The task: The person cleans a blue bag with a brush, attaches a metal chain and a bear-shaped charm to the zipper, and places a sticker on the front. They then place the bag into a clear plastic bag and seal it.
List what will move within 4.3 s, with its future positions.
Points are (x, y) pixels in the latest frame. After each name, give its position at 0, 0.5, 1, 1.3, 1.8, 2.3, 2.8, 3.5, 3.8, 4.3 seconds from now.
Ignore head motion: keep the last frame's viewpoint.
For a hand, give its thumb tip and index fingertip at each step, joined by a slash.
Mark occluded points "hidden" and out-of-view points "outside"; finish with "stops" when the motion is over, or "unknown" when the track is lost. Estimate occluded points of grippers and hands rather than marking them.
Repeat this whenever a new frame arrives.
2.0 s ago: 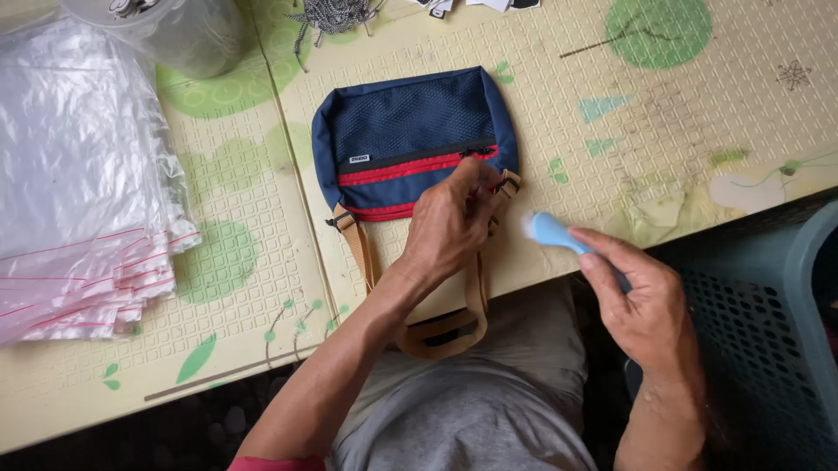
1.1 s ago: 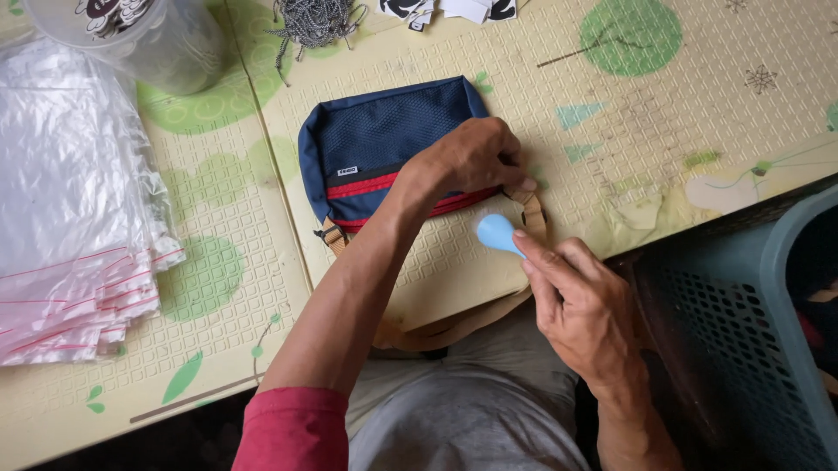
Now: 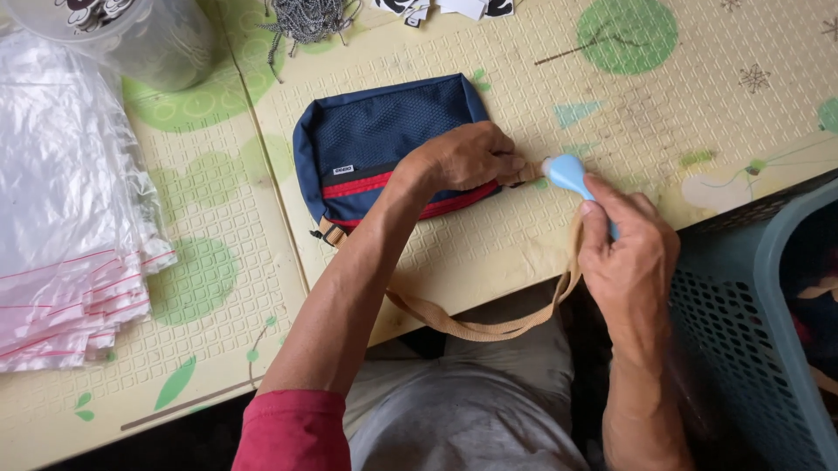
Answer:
light blue brush: (587, 194) (564, 197) (582, 179) (586, 223) (559, 246) (570, 245) (575, 230) (563, 240) (577, 239) (559, 241)
left hand: (521, 166)/(507, 184) (515, 173)/(503, 180) (529, 170)/(505, 178) (524, 169)/(504, 180) (538, 205)/(519, 198) (505, 225)/(510, 195) (497, 226)/(521, 186) (497, 226)/(512, 184) (512, 219)/(517, 198) (503, 224)/(511, 204)
right hand: (589, 204)/(587, 177) (561, 206)/(557, 180) (587, 187)/(575, 158) (591, 233)/(582, 206) (559, 254)/(548, 231) (581, 260)/(567, 233) (587, 244)/(576, 214) (572, 250)/(559, 223) (588, 255)/(578, 225) (567, 255)/(554, 224)

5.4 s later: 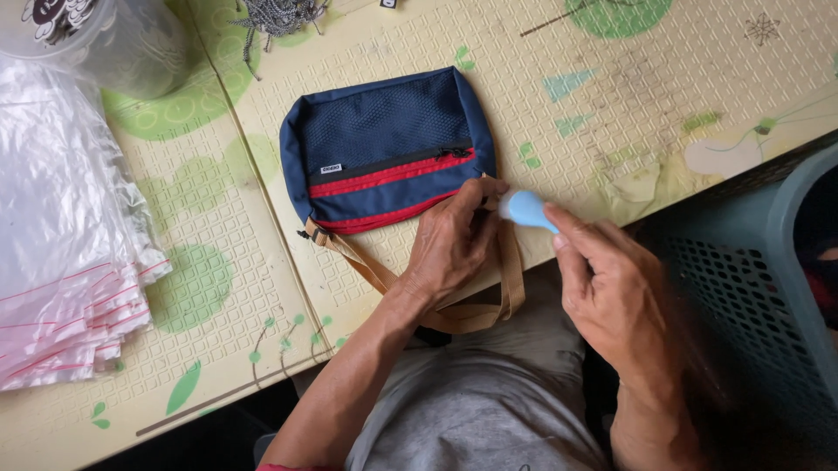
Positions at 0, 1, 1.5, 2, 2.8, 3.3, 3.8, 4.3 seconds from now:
light blue brush: (551, 225) (552, 220) (555, 232) (553, 227) (509, 206) (587, 141) (583, 117) (577, 117)
left hand: (490, 220)/(501, 192) (499, 212)/(500, 192) (494, 211)/(497, 188) (456, 234)/(455, 195) (430, 199)/(432, 191) (425, 174)/(419, 180) (420, 198)/(421, 198) (385, 164)/(363, 130)
right hand: (562, 238)/(548, 203) (559, 230)/(543, 199) (559, 241)/(544, 213) (559, 239)/(551, 206) (519, 217)/(501, 187) (593, 159)/(594, 138) (573, 137)/(591, 103) (548, 144)/(570, 95)

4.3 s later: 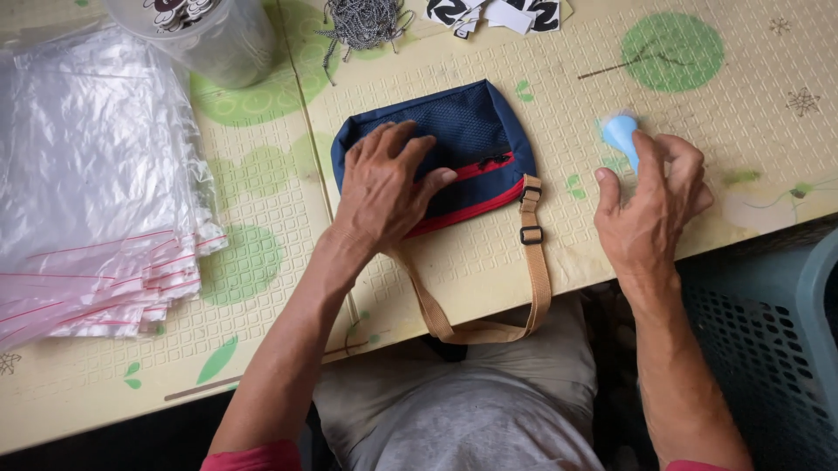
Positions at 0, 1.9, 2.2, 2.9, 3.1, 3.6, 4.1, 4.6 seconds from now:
short metal ball chain: hidden hidden hidden (415, 104) (418, 110) (426, 117) (426, 118) (425, 132)
left hand: (450, 174)/(432, 141) (403, 102)/(377, 113) (359, 68)/(348, 76) (416, 112)/(393, 108) (419, 119)/(395, 108) (409, 101)/(381, 100) (412, 101)/(384, 100) (403, 115)/(385, 103)

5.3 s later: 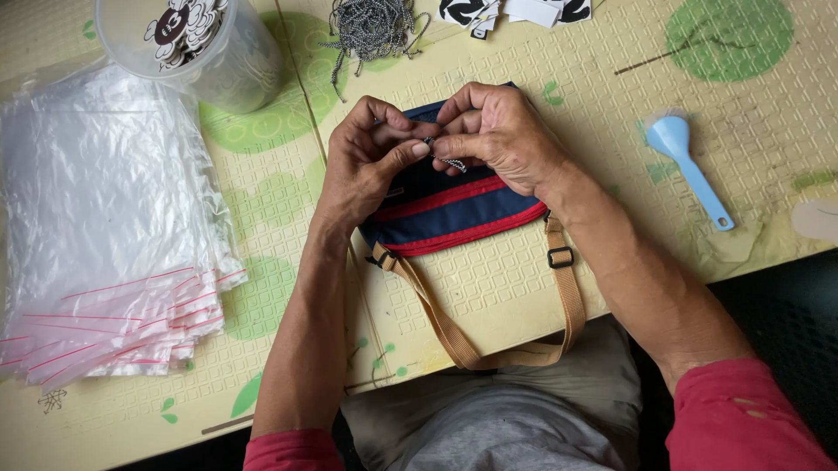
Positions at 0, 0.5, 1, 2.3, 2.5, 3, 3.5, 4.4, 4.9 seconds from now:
short metal ball chain: (445, 157) (436, 148) (429, 123) (574, 212) (576, 213) (572, 221) (521, 168) (433, 77) (433, 77)
left hand: (423, 146)/(402, 131) (424, 127)/(398, 119) (425, 119)/(399, 119) (509, 239)/(505, 228) (519, 243)/(510, 227) (491, 231)/(490, 223) (474, 237)/(477, 230) (455, 202)/(450, 197) (463, 198)/(455, 193)
right hand: (432, 152)/(440, 125) (434, 111)/(435, 120) (424, 127)/(424, 123) (583, 211)/(590, 214) (580, 218)/(589, 220) (582, 218)/(587, 221) (552, 122)/(557, 128) (569, 225)/(600, 195) (547, 265)/(571, 243)

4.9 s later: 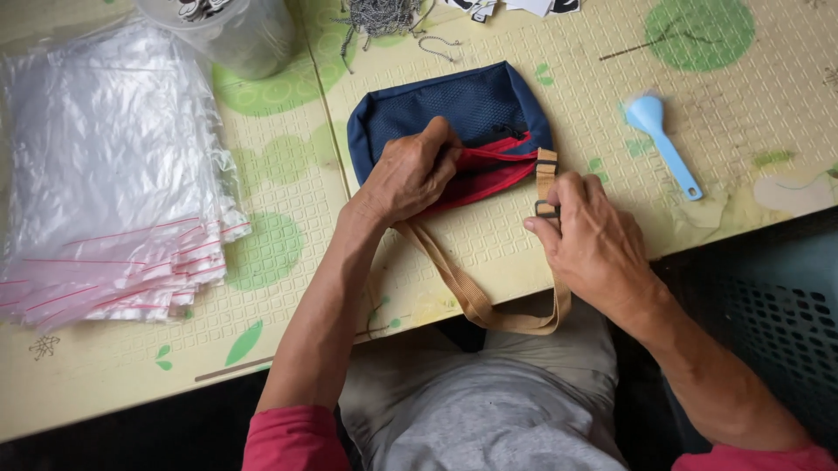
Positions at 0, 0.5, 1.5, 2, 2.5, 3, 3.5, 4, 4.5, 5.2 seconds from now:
left hand: (458, 156)/(451, 152) (459, 160)/(451, 157) (458, 151)/(458, 141) (459, 150)/(458, 149) (461, 149)/(459, 150) (459, 153)/(458, 152) (467, 182)/(475, 159) (473, 170)/(465, 175) (478, 164)/(475, 164) (469, 156)/(470, 155)
right hand: (533, 219)/(555, 200) (494, 176)/(487, 179) (500, 175)/(500, 137) (500, 176)/(522, 127) (499, 231)/(497, 225) (480, 172)/(498, 148) (501, 125)/(511, 117) (508, 141)/(509, 126) (499, 156)/(506, 127) (494, 139)/(505, 118)

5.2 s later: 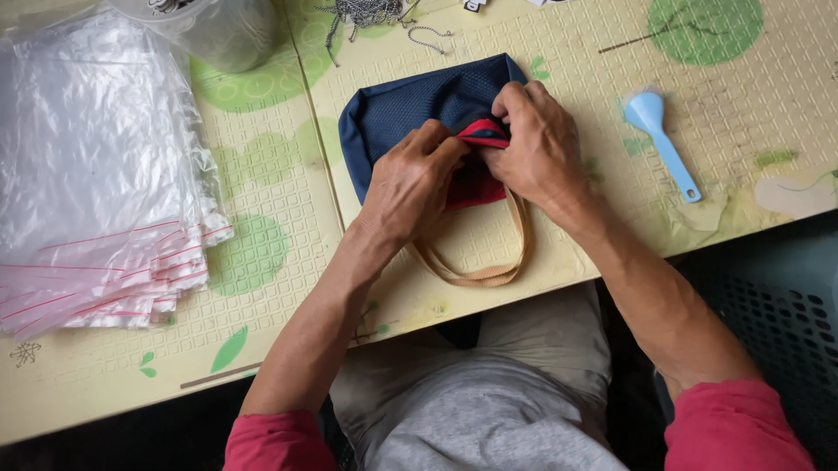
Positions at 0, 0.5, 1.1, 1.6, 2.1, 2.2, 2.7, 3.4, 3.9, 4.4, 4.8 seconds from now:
left hand: (460, 158)/(461, 157) (466, 171)/(459, 167) (450, 170)/(449, 168) (437, 177)/(451, 182) (446, 171)/(452, 158) (451, 171)/(455, 154) (452, 182)/(459, 175) (419, 153)/(417, 163) (381, 207)/(386, 186) (376, 203)/(383, 185) (378, 200)/(382, 183)
right hand: (488, 139)/(499, 117) (504, 178)/(538, 144) (478, 159)/(475, 166) (519, 139)/(510, 100) (506, 187)/(540, 174) (504, 200)/(523, 192) (495, 145)/(495, 117) (479, 167)/(480, 155) (397, 222)/(400, 209) (383, 226)/(378, 228) (375, 227)/(378, 208)

